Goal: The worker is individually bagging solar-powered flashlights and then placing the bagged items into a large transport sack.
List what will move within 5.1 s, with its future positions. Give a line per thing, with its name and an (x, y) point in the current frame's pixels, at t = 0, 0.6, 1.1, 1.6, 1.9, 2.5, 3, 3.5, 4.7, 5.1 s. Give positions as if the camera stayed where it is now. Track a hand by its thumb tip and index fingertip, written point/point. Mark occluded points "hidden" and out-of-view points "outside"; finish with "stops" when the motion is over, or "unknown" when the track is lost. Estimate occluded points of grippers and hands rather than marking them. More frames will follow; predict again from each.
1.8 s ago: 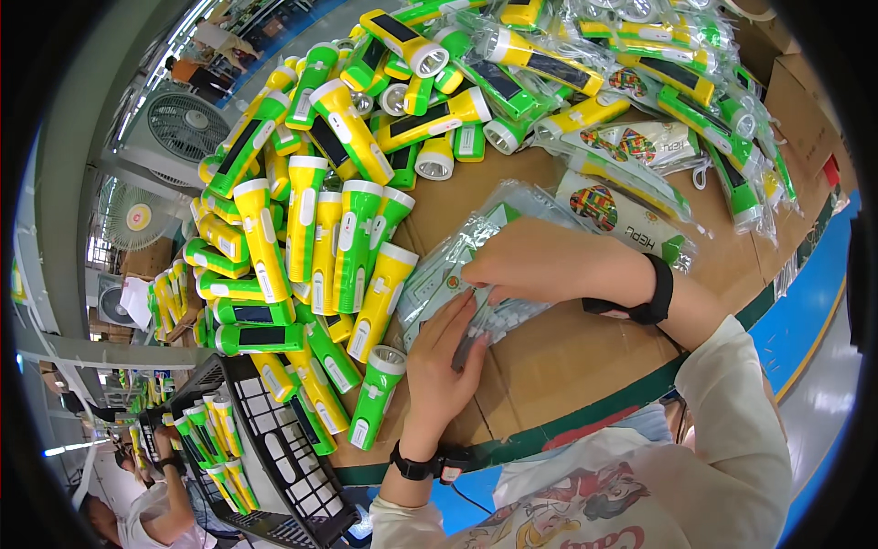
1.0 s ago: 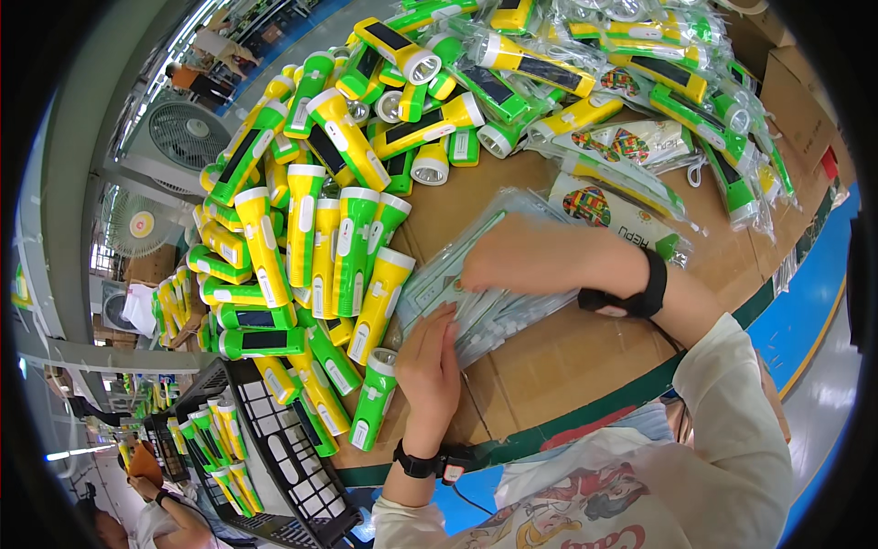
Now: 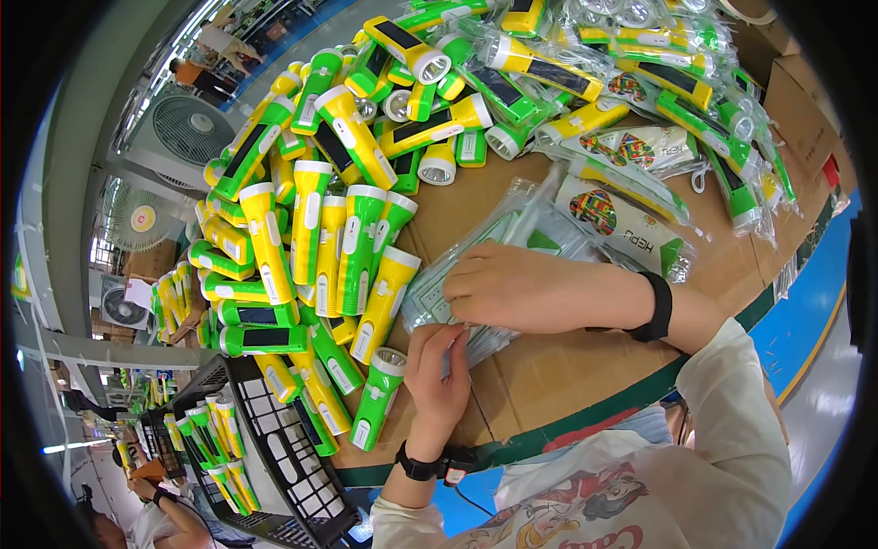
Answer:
printed clear plastic bag: (505, 254) (537, 277) (528, 262) (522, 268) (525, 268) (522, 270) (521, 270) (521, 272) (513, 268) (505, 262)
coiled white cable: hidden hidden hidden (559, 198) (478, 212) stops
bagged green flashlight: hidden outside outside outside outside (682, 132) stops
left hand: (459, 337)/(455, 327) (474, 349)/(472, 353) (492, 343)/(495, 340) (491, 342)/(488, 341) (498, 340)/(494, 341) (497, 340)/(490, 343) (495, 340)/(491, 343) (495, 343)/(491, 343) (497, 343)/(502, 322) (471, 335)/(474, 326)
right hand: (490, 324)/(478, 312) (623, 204)/(599, 192) (700, 193)/(691, 177) (604, 184)/(579, 164) outside (680, 53)/(667, 26) outside (712, 6)/outside (678, 111)/(687, 62) (654, 283)/(645, 255)

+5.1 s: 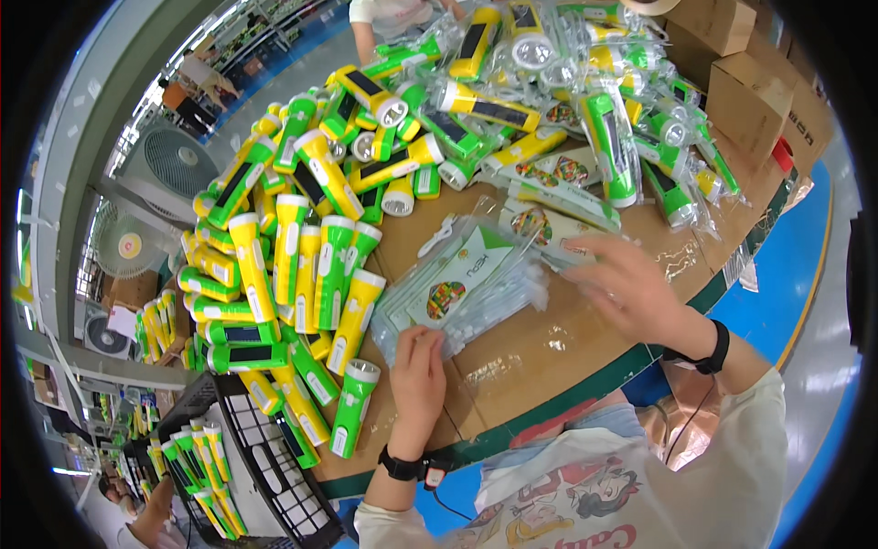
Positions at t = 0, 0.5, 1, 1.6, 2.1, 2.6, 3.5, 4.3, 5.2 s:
green and yellow flashlight: (353, 408) (353, 408) (346, 421) (330, 335) (480, 211) (463, 331) (475, 310) (486, 299) (470, 326)
printed clear plastic bag: (464, 279) (461, 327) (469, 307) (475, 289) (467, 303) (477, 328) (462, 307) (483, 289) (464, 324)
left hand: (437, 344)/(439, 336) (465, 372)/(455, 375) (476, 368)/(468, 345) (474, 353)/(478, 342) (439, 359)/(442, 351) (451, 381)/(449, 388) (431, 352)/(406, 329) (425, 370)/(419, 354) (365, 362)/(373, 358)
right hand: (594, 282)/(580, 257) (484, 344)/(489, 337) (374, 399)/(365, 390) (379, 367)/(368, 338) (469, 245)/(451, 216) (497, 315)/(483, 302) (456, 220)/(455, 213) (414, 360)/(407, 340) (522, 307)/(505, 299)

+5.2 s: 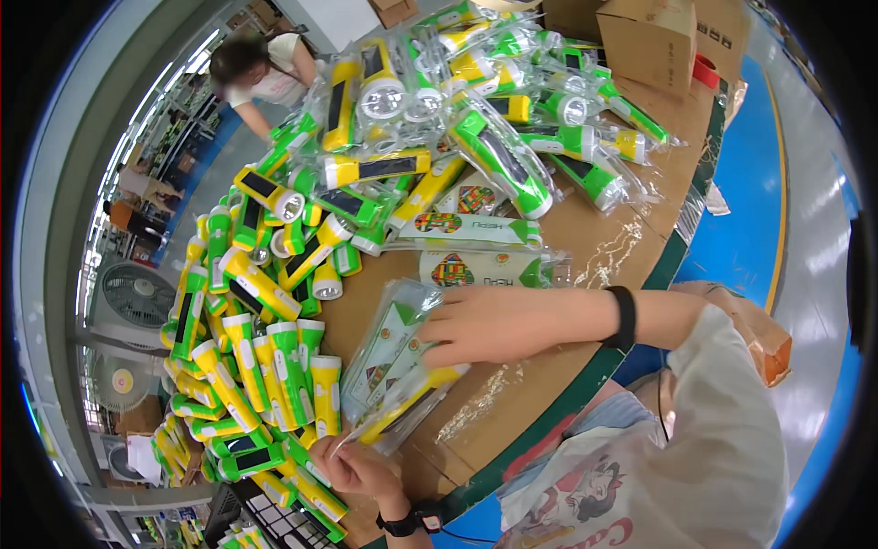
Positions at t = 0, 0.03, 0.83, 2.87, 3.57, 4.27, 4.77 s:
green and yellow flashlight: (414, 391) (413, 394) (484, 71) hidden hidden hidden hidden
printed clear plastic bag: (409, 391) (408, 394) (487, 70) hidden hidden hidden hidden
printed clear plastic bag: hidden hidden (438, 364) (438, 364) (390, 403) (439, 376) (441, 370)
left hand: (338, 448)/(346, 442) (339, 446)/(347, 440) (420, 406)/(389, 376) (420, 404)/(379, 384) (350, 419)/(335, 413) (406, 414)/(393, 399) (407, 421)/(402, 418)
right hand: (454, 361)/(432, 362) (473, 354)/(449, 356) (554, 3)/(546, 19) (406, 259)/(395, 259) (403, 367)/(355, 356) (454, 369)/(439, 366) (489, 356)/(443, 354)

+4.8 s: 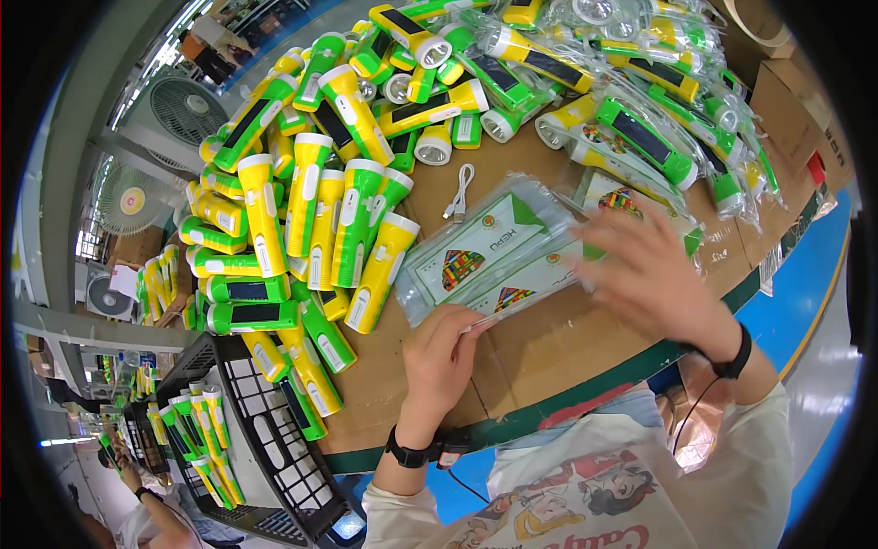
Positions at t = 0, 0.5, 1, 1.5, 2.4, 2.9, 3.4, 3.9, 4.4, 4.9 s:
green and yellow flashlight: (355, 222) (355, 222) (355, 222) (355, 222) (500, 200) (559, 273) (595, 285) (615, 266) (588, 343) (586, 361)
printed clear plastic bag: (532, 284) (546, 291) (546, 303) (584, 316) (576, 305) (587, 322) (572, 337) (565, 328) (555, 330) (572, 386)
left hand: (479, 324)/(479, 317) (490, 333)/(491, 324) (505, 337)/(506, 328) (540, 378)/(535, 373) (531, 365)/(540, 356) (534, 368)/(543, 360) (528, 374)/(546, 358) (524, 361)/(531, 355) (520, 362)/(525, 357) (527, 382)/(531, 379)
right hand: (608, 287)/(576, 261) (548, 353)/(519, 330) (551, 338)/(539, 317) (421, 238)/(380, 229) (487, 167)/(461, 177) (548, 327)/(539, 238) (591, 264)/(583, 227) (608, 267)/(614, 214) (582, 354)/(577, 293) (602, 382)/(578, 334)

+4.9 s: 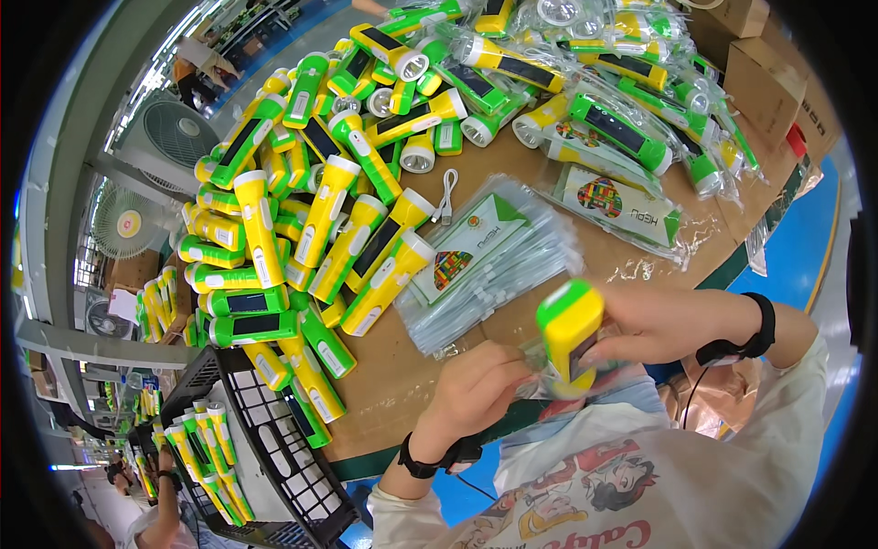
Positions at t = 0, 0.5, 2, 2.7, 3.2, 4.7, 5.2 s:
green and yellow flashlight: (569, 336) (565, 344) (547, 336) (552, 342) (534, 345) hidden hidden
printed clear plastic bag: (565, 373) (577, 371) (551, 321) (557, 334) (527, 338) hidden hidden
left hand: (520, 371)/(522, 366) (543, 387)/(547, 371) (474, 308)/(462, 287) (473, 315)/(443, 287) (447, 319)/(408, 323) (457, 314)/(450, 274) (569, 376)/(577, 318)
right hand: (590, 359)/(561, 315) (616, 336)/(594, 318) (476, 198)/(472, 191) (463, 318)/(473, 295) (578, 330)/(576, 313) (755, 425)/(756, 420) (742, 376)/(734, 383)

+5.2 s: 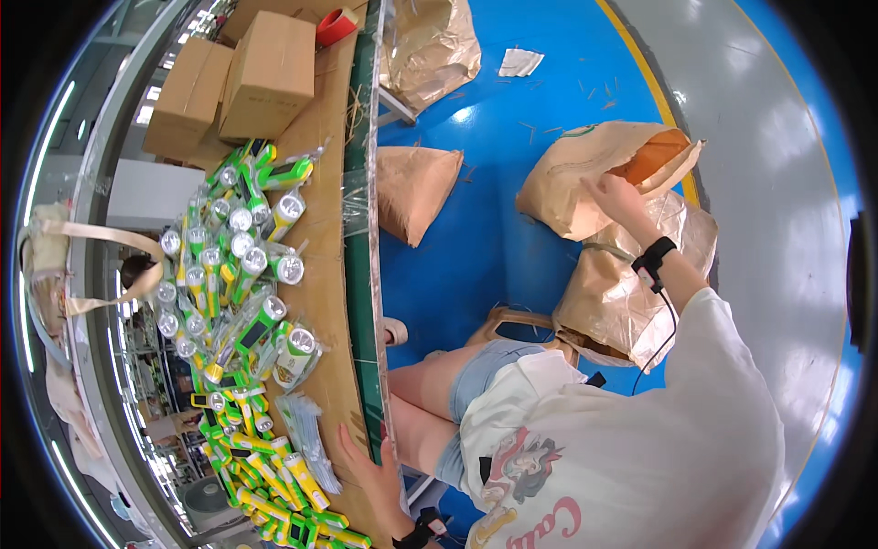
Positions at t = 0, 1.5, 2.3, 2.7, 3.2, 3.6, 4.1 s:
large brown paper sack: (604, 176) (603, 201) (599, 205) stops
left hand: (390, 443)/(345, 425) (386, 442)/(350, 406) (385, 446)/(350, 409) stops
right hand: (587, 181)/(597, 189) (634, 188)/(633, 186) (627, 192)/(626, 193) (625, 194)/(625, 197) (622, 195)/(622, 199) stops

